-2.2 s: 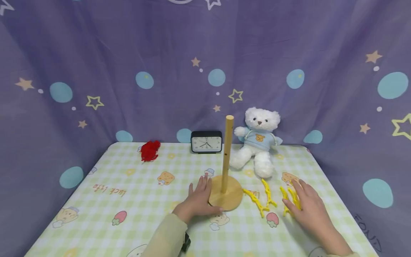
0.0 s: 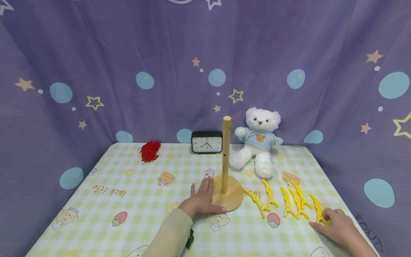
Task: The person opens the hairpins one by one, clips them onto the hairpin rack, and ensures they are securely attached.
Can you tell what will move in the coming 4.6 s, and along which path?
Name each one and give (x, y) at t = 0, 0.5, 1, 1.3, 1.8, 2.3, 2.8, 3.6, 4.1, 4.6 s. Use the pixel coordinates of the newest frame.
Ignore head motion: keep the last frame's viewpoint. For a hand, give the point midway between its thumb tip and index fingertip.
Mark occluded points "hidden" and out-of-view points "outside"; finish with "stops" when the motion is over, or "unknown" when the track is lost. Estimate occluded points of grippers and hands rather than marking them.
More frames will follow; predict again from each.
yellow hairpin: (318, 209) (319, 208) (318, 188) (297, 180) (264, 176) (241, 182) (228, 180) stops
right hand: (312, 222) (314, 221) (314, 196) (296, 187) (266, 183) (244, 185) (231, 182) (232, 181) (248, 183) (268, 187)

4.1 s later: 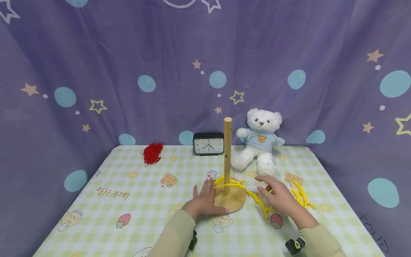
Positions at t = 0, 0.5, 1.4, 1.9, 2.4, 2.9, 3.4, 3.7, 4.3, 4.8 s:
yellow hairpin: (303, 195) (303, 195) (303, 195) (303, 193) (303, 193) (304, 191) (300, 182) (289, 178) (266, 175) (245, 174)
right hand: (251, 184) (270, 187) (301, 199) (301, 199) (300, 203) (302, 199) (299, 189) (290, 183) (270, 179) (250, 177)

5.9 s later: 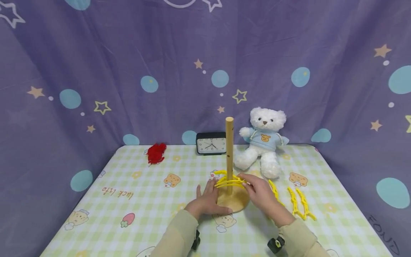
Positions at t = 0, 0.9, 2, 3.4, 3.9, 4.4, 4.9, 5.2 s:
yellow hairpin: (304, 204) (304, 204) (304, 204) (304, 204) (304, 203) (303, 200) (299, 186) (290, 182)
right hand: (236, 179) (244, 180) (275, 191) (298, 209) (299, 216) (298, 210) (296, 198) (288, 191)

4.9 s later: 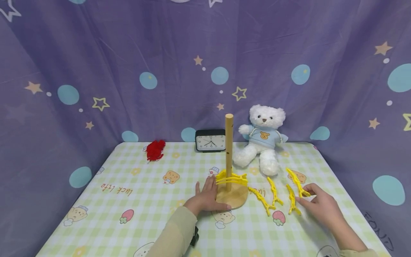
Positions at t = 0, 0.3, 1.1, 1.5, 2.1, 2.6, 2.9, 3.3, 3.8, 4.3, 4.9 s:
yellow hairpin: (297, 183) (288, 179) (258, 173) (246, 171) (233, 171) stops
right hand: (294, 194) (286, 188) (264, 176) (254, 174) (236, 172) (234, 175) (236, 177) (245, 177) (260, 182) (272, 190) (284, 201)

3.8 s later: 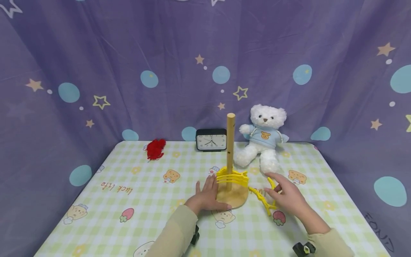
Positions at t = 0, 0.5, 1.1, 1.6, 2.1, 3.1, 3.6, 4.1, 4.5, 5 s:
yellow hairpin: (293, 197) (293, 197) (293, 197) (293, 197) (293, 199) (291, 196) (291, 186) (272, 176) (263, 174) (251, 171)
right hand: (260, 182) (272, 190) (285, 201) (286, 204) (285, 207) (287, 207) (287, 197) (274, 182) (268, 177) (258, 174)

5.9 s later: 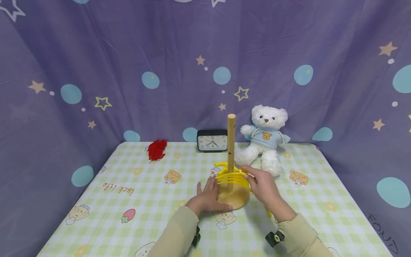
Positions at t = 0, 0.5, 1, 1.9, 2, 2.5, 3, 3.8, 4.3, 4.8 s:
right hand: (237, 172) (239, 172) (251, 174) (273, 195) (273, 196) (272, 200) stops

